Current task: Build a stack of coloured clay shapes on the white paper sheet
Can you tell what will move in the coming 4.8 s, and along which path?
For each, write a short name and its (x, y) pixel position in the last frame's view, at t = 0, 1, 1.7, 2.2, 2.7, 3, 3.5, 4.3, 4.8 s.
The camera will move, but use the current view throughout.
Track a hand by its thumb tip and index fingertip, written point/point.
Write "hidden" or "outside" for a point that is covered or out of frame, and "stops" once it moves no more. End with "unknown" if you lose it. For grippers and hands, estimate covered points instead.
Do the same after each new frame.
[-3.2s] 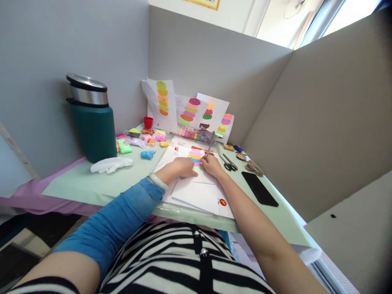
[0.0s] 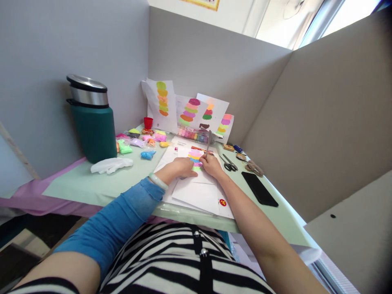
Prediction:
metal fork: (208, 149) (208, 148) (207, 148) (206, 149) (206, 149) (205, 149) (204, 150) (199, 154) (200, 154)

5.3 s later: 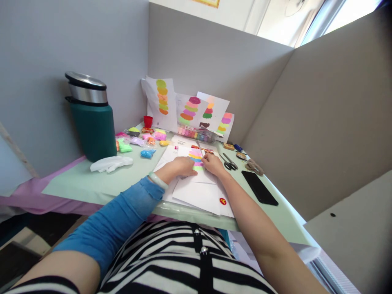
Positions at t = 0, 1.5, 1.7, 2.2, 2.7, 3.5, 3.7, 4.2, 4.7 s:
metal fork: (202, 154) (204, 157) (204, 158) (204, 158) (204, 158) (204, 157) (204, 157) (211, 145) (212, 155)
right hand: (203, 159)/(203, 161) (205, 161)/(206, 164) (205, 161)/(206, 165) (205, 162)/(206, 165) (205, 161)/(205, 165) (205, 163)/(205, 166) (205, 163)/(205, 166) (207, 149)/(209, 153) (202, 154)/(208, 160)

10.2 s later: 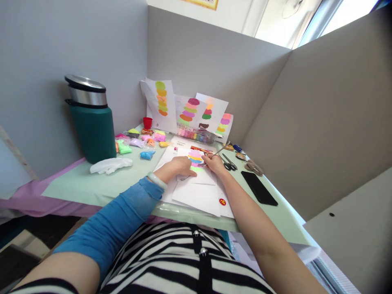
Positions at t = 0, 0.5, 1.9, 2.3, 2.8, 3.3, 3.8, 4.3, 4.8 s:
metal fork: (214, 154) (214, 154) (215, 154) (207, 147) (188, 141) (183, 142) stops
left hand: (198, 175)/(188, 167) (197, 176)/(189, 168) (197, 157)/(193, 162) (197, 158)/(195, 163) (190, 144)/(190, 150) (190, 145)/(188, 148) (187, 140)/(186, 151) stops
right hand: (203, 156)/(205, 163) (203, 157)/(206, 163) (202, 153)/(202, 156) (203, 150)/(199, 154) (210, 148)/(205, 155) (208, 151)/(204, 159) stops

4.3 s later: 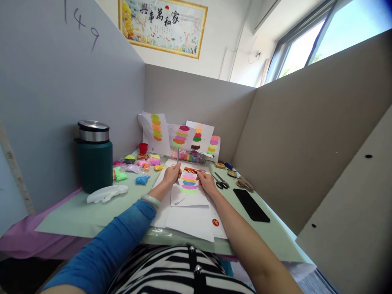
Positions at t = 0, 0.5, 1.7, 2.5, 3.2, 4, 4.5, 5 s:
left hand: (180, 163)/(180, 173) (180, 163)/(180, 173) (185, 174)/(184, 176) (184, 180)/(183, 182) stops

